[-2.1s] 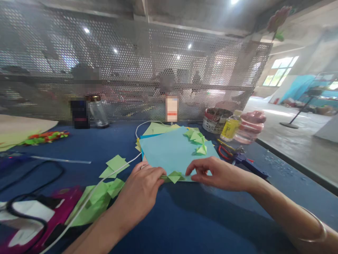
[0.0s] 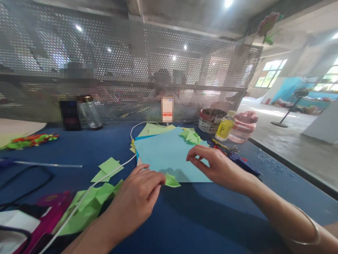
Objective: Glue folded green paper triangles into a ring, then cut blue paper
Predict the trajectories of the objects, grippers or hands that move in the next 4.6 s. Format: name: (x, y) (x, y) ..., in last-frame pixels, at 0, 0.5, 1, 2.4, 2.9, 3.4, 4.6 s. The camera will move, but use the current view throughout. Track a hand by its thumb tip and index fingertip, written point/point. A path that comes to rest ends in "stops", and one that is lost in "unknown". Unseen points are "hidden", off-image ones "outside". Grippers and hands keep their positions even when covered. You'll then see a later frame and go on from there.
chain of folded green paper triangles: (170, 181) (170, 179) (168, 177) (168, 175) (167, 174) stops
blue hot glue gun: (243, 163) (236, 158) (229, 149) (197, 173) (197, 172) (199, 169) (245, 158)
left hand: (158, 181)/(166, 186) (157, 179)/(164, 185) (158, 178)/(164, 183) (158, 177)/(166, 182) (156, 176)/(165, 180) (157, 175)/(165, 179) (156, 173)/(162, 178)
right hand: (191, 159)/(187, 162) (241, 165)/(240, 158) (222, 154)/(221, 153) (200, 187)/(197, 187) (200, 186)/(198, 185) (202, 184)/(199, 184) (245, 162)/(247, 161)

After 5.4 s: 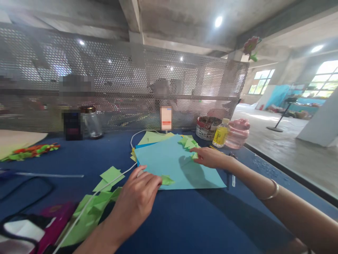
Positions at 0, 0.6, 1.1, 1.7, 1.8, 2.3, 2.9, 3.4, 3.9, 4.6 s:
chain of folded green paper triangles: (166, 181) (165, 179) (168, 181) (170, 185) (171, 186) (171, 187) (171, 186) (171, 188) (171, 190) (167, 187)
folded green paper triangle: (195, 155) (185, 157) (182, 172) (183, 174) (182, 174) (185, 169) (184, 170) (182, 168) (181, 172) (179, 185)
left hand: (157, 181)/(162, 187) (157, 180)/(160, 187) (160, 181)/(163, 187) (162, 185)/(163, 192) (163, 187)/(165, 194) (162, 187)/(165, 194) (163, 187)/(165, 194) (163, 189)/(167, 195) (162, 190)/(170, 191) (161, 189)/(169, 189)
right hand: (194, 159)/(190, 153) (190, 156)/(187, 153) (188, 170)/(181, 169) (188, 173)/(183, 172) (187, 173)/(182, 169) (191, 171)/(181, 167) (185, 171)/(187, 174) (182, 171)/(185, 174) (181, 178)/(185, 180) (178, 187)/(182, 188)

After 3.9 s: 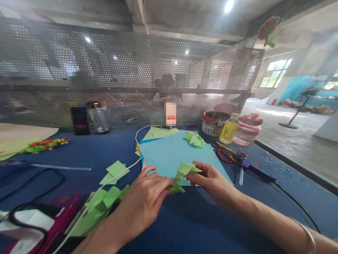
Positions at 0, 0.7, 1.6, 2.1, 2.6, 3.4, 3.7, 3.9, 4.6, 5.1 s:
folded green paper triangle: (186, 170) (184, 183) (182, 190) (179, 184) (182, 177) (180, 182) (179, 182) (179, 183) (179, 184) (182, 184)
left hand: (167, 187)/(174, 189) (165, 186)/(174, 187) (164, 185)/(169, 192) (166, 185)/(171, 191) (167, 184)/(168, 190) (167, 183)/(168, 190) (166, 182)/(168, 190) (165, 183)/(167, 191) (166, 183)/(172, 186) (166, 183)/(173, 186)
right hand: (186, 175)/(191, 178) (183, 186)/(188, 186) (181, 203)/(174, 179) (185, 180)/(182, 183) (187, 175)/(187, 180) (185, 182)/(184, 186) (186, 183)/(184, 187) (186, 184)/(184, 188) (185, 184)/(182, 187) (184, 186)/(182, 187)

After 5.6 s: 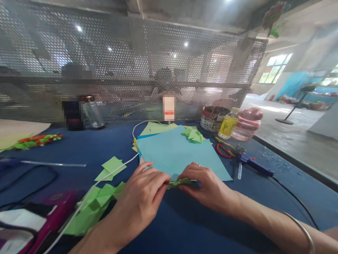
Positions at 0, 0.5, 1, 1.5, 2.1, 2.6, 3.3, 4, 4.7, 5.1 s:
chain of folded green paper triangles: (172, 184) (169, 187) (122, 191) (122, 189) (126, 182) (131, 175) (132, 173) (132, 174) stops
folded green paper triangle: (183, 182) (183, 186) (181, 191) (181, 190) (182, 172) (181, 166) (180, 166) (180, 166) (181, 169) (182, 170)
folded green paper triangle: hidden hidden hidden hidden hidden hidden (190, 134) (205, 161) (205, 161) (204, 158)
folded green paper triangle: hidden hidden hidden hidden hidden hidden (197, 136) (219, 162) (214, 157) (209, 154)
left hand: (166, 180)/(171, 185) (171, 188)/(178, 181) (171, 189)/(173, 199) (171, 186)/(174, 196) (170, 172)/(175, 175) (172, 168)/(177, 160) (171, 172)/(176, 160) (171, 171)/(175, 160) (172, 171)/(178, 163) (172, 173)/(178, 163)
right hand: (181, 187)/(178, 186) (182, 187)/(180, 192) (180, 192)/(177, 197) (181, 193)/(177, 196) (195, 158)/(190, 156) (197, 156)/(191, 155) (194, 132)/(193, 128) (210, 139)/(207, 142) (218, 153)/(219, 156) (208, 156)/(209, 157)

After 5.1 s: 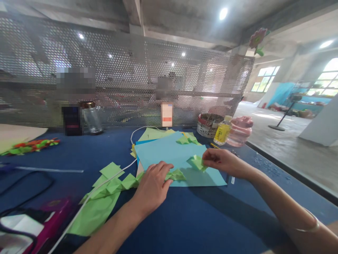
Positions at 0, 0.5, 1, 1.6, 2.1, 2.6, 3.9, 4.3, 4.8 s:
chain of folded green paper triangles: (130, 181) (129, 182) (128, 182) (130, 179) (131, 179) (136, 179) (171, 147) (169, 149) (174, 156)
folded green paper triangle: (198, 163) (194, 167) (190, 175) (190, 175) (189, 175) (193, 176) stops
left hand: (169, 178)/(175, 168) (170, 177)/(175, 169) (171, 177)/(175, 171) (171, 177)/(177, 180) (173, 178)/(179, 179) (183, 180)/(184, 166) (164, 161)/(165, 146) (166, 163)/(166, 147) (175, 171)/(175, 151)
right hand: (203, 161)/(204, 162) (198, 165)/(199, 167) (195, 171)/(196, 173) (194, 171)/(193, 172) (188, 175)/(187, 169) (183, 177)/(183, 179) (208, 152)/(207, 153) (206, 154)/(206, 155) (200, 160)/(199, 162)

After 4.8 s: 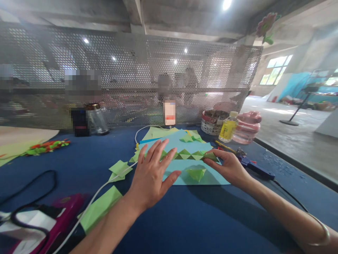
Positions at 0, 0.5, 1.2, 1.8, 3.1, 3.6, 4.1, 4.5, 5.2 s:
chain of folded green paper triangles: (176, 155) (144, 172) (142, 177) (142, 175) (140, 183) (140, 185) stops
blue hot glue gun: (250, 165) (250, 165) (250, 165) (250, 165) (248, 162) (253, 155) (247, 152) (223, 154) (237, 153)
red and yellow scissors: (223, 147) (223, 147) (223, 147) (223, 147) (223, 147) (218, 152) (215, 162) (215, 162) (231, 164)
left hand: (178, 170)/(177, 149) (191, 186)/(195, 160) (189, 182)/(190, 161) (175, 173)/(183, 173) (182, 182)/(186, 188) (181, 182)/(191, 181) (180, 187)/(199, 181) (180, 184)/(197, 177) (181, 184)/(193, 184)
right hand: (203, 158)/(202, 160) (196, 169)/(196, 172) (193, 173)/(193, 176) (191, 178)/(192, 181) (253, 171)/(249, 157) (248, 160)/(255, 166) (236, 158)/(235, 154) (223, 157)/(225, 153) (238, 158)/(240, 152)

